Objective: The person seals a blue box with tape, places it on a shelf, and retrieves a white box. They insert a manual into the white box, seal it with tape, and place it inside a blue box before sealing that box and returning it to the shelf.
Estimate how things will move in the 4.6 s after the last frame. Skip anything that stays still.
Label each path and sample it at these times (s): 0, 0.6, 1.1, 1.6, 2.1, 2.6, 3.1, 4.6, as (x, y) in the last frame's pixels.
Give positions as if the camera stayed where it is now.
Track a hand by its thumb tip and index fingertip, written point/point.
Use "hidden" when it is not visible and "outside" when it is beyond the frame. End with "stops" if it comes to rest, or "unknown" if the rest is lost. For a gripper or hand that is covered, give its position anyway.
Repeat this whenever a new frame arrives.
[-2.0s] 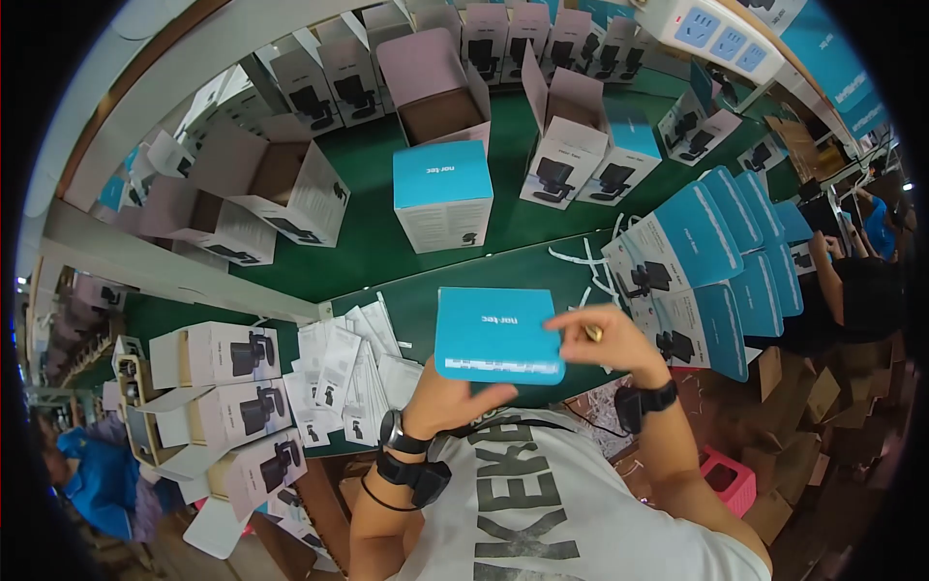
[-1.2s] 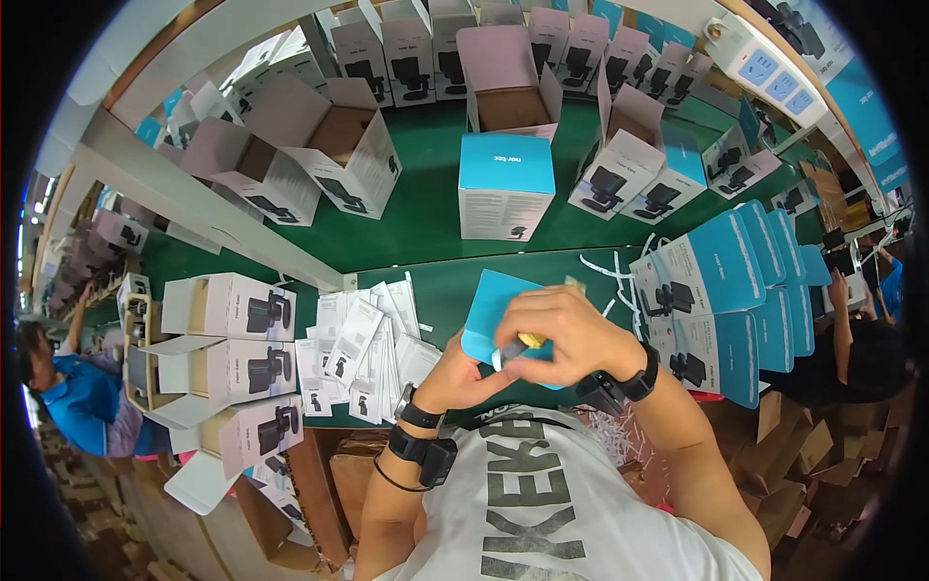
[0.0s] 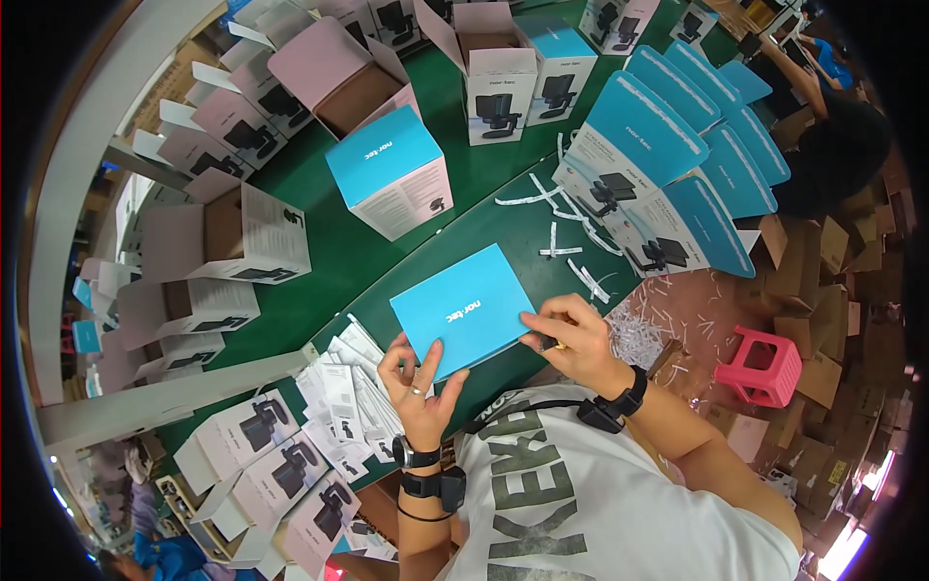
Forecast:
blue-lidded product box: (464, 311) (454, 308) (456, 306) (304, 275) (291, 263) (281, 277) (318, 246) (318, 246)
blue-lidded product box: (390, 171) (390, 171) (390, 171) (375, 168) (363, 204) (355, 201) (392, 159) (392, 159)
blue-lidded product box: (496, 80) (496, 80) (496, 80) (496, 80) (532, 68) (484, 135) (473, 300) (464, 304)
yellow utility knife: (553, 344) (538, 349) (538, 324) (543, 257) (546, 189) (546, 127) (461, 347) (531, 280)
left hand: (466, 373)/(441, 345) (504, 348)/(483, 299) (474, 360)/(444, 288) (322, 329)/(279, 264) (338, 282)/(273, 229) (352, 242)/(324, 203) (349, 413)/(322, 405) (519, 354)/(467, 303)
right hand: (532, 337)/(526, 318) (520, 345)/(510, 328) (510, 324)/(504, 307) (405, 162)/(418, 162) (457, 63)/(466, 55) (482, 162)/(481, 155) (452, 362)/(449, 345) (518, 290)/(519, 262)

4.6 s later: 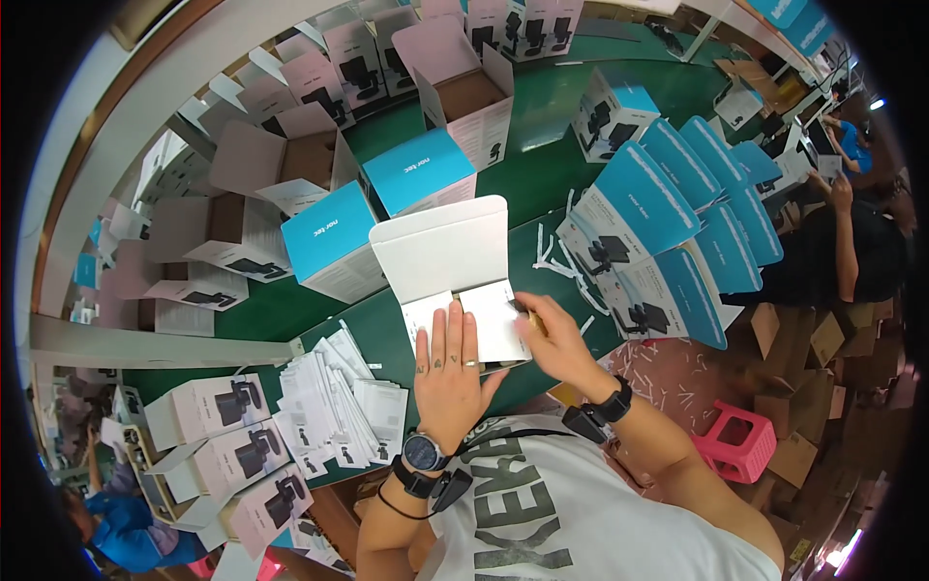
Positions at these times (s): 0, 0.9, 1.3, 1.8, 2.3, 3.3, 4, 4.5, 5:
blue-lidded product box: (464, 322) (468, 323) (469, 323) (460, 327) (459, 318) (441, 331) (439, 356) (443, 350) (431, 351)
yellow utility knife: (528, 314) (542, 292) (541, 314) (437, 312) (413, 315) hidden hidden (409, 396) (501, 412)
right hand: (514, 320)/(521, 295) (527, 292)/(531, 284) (532, 317)/(536, 299) (451, 317)/(447, 304) (419, 327)/(421, 319) (473, 307)/(478, 263) (383, 395)/(384, 384) (416, 402)/(407, 388) (474, 405)/(470, 379)

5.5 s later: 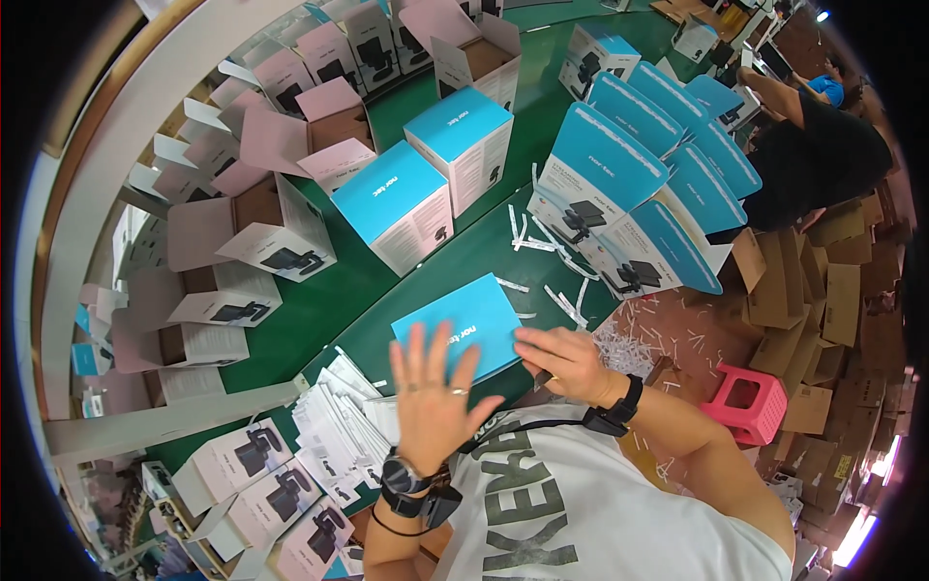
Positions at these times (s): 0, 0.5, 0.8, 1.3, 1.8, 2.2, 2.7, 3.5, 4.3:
blue-lidded product box: (396, 208) (396, 208) (396, 208) (520, 79) (574, 50) (577, 68) stops
blue-lidded product box: (460, 145) (460, 145) (460, 145) (572, 38) (616, 26) (615, 49) stops
blue-lidded product box: (459, 330) (453, 338) (431, 327) (446, 155) (523, 83) (525, 106) stops
blue-lidded product box: (334, 141) (334, 141) (334, 141) (334, 141) (334, 141) (375, 146) (457, 318) (475, 339) (456, 345)
yellow utility knife: (546, 378) (538, 367) (537, 367) (592, 336) (604, 338) (570, 341) (544, 276) (583, 378) hidden
left hand: (491, 392)/(480, 346) (479, 381)/(467, 316) (422, 385)/(400, 316) (448, 209)/(424, 154) (511, 113)/(492, 79) (339, 185)/(348, 167) (393, 418)/(411, 391) (286, 470)/(237, 468) (467, 388)/(422, 372)
right hand: (529, 364)/(519, 350) (517, 367)/(510, 348) (520, 363)/(512, 347) (585, 339)/(581, 334) (594, 337)/(589, 336) (555, 344)/(550, 338) (517, 283)/(521, 261) (570, 362)/(562, 356) (513, 337)/(506, 304)

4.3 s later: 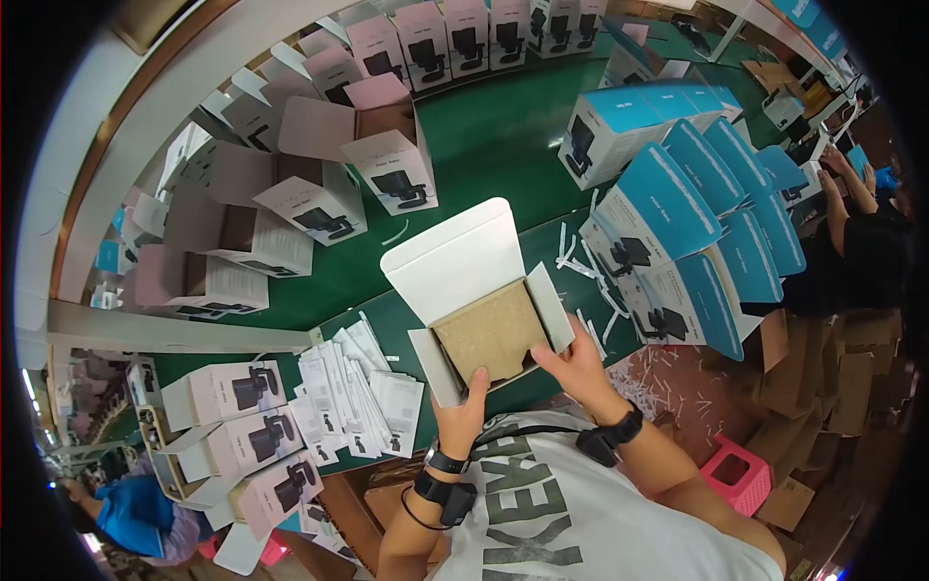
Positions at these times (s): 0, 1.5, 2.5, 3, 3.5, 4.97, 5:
yellow utility knife: hidden (560, 295) (446, 320) (488, 330) hidden (545, 389) (541, 389)
left hand: (483, 370)/(448, 343) (523, 378)/(518, 322) (508, 390)/(513, 359) (499, 392)/(506, 359) (474, 393)/(482, 359) (459, 389)/(444, 370) (453, 389)/(436, 369)
right hand: (539, 336)/(542, 305) (541, 296)/(547, 290) (458, 325)/(450, 314) (483, 337)/(481, 319) (545, 347)/(527, 307) (518, 393)/(511, 344) (512, 392)/(507, 344)

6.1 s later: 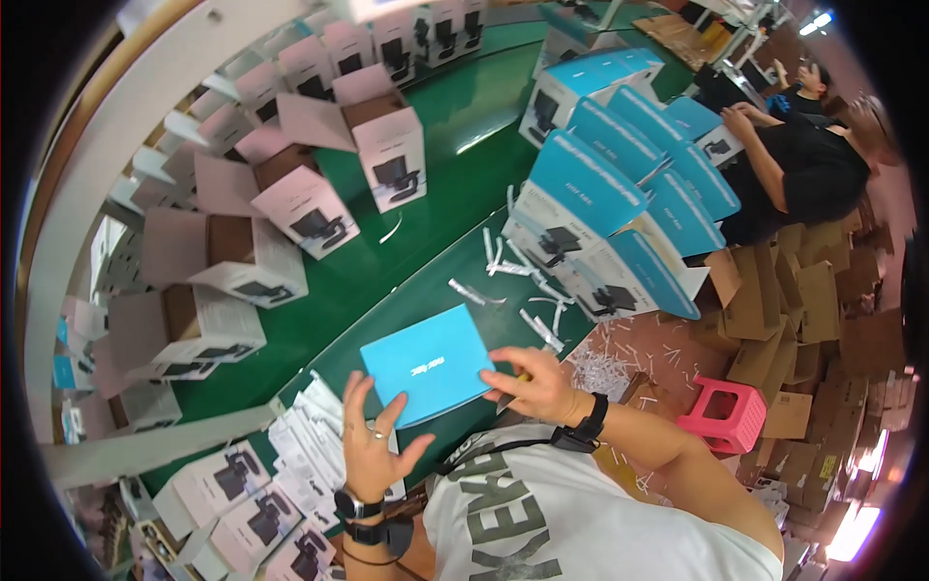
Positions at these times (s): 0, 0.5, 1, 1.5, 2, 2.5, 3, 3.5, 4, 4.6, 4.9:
blue-lidded product box: (428, 366) (422, 363) (416, 361) (419, 362) (425, 266) (508, 129) (500, 146) stops
blue-lidded product box: (305, 203) (305, 203) (305, 203) (305, 203) (305, 203) (305, 203) (358, 166) (457, 365) (441, 380) (455, 369) (455, 369)
yellow utility knife: (520, 379) (496, 405) (521, 373) (542, 346) (559, 323) (603, 382) (549, 355) hidden hidden (546, 371) (551, 348)
white paper manual: hidden hidden hidden hidden hidden hidden hidden hidden (302, 458) (389, 486) hidden
left hand: (429, 429)/(407, 387) (469, 402)/(455, 352) (468, 395)/(443, 347) (452, 407)/(427, 352) (426, 296)/(393, 234) (462, 144)/(451, 112) (320, 186)/(324, 174) (394, 430)/(395, 399) (311, 470)/(298, 470) (400, 514)/(263, 491) (424, 428)/(388, 381)
right hand: (494, 387)/(485, 371) (496, 397)/(476, 382) (482, 323)/(470, 307) (473, 348)/(459, 339) (549, 337)/(536, 334) (593, 376)/(585, 375) (542, 365)/(529, 361) (507, 327)/(512, 284) (502, 350)/(496, 321) (529, 382)/(518, 371) (530, 354)/(521, 346)

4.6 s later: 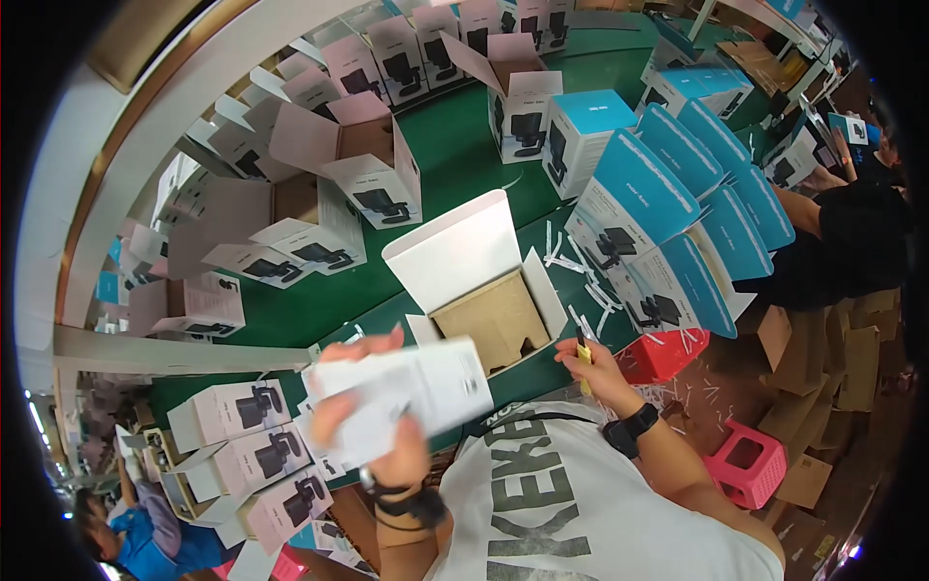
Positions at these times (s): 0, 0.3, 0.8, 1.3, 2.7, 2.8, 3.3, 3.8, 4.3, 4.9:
blue-lidded product box: (489, 322) (489, 322) (476, 330) (472, 332) (448, 336) (464, 342) (450, 338) (456, 335) (459, 347) (466, 396)
yellow utility knife: (584, 356) (592, 334) (564, 304) (550, 293) hidden hidden (430, 328) (437, 348) (541, 258) (425, 393)
left hand: (404, 425)/(297, 370) (453, 369)/(431, 316) (536, 363)/(496, 306) (522, 373)/(486, 316) (488, 383)/(478, 355) (504, 382)/(494, 356) (501, 382)/(496, 358) (504, 393)/(499, 372) (502, 392)/(496, 352) (473, 408)/(472, 389)
right hand: (565, 361)/(558, 349) (572, 334)/(566, 326) (537, 312)/(544, 285) (540, 294)/(540, 287) (438, 332)/(437, 322) (450, 330)/(450, 322) (434, 330)/(434, 325) (436, 356)/(432, 344) (522, 261)/(520, 235) (445, 392)/(435, 383)

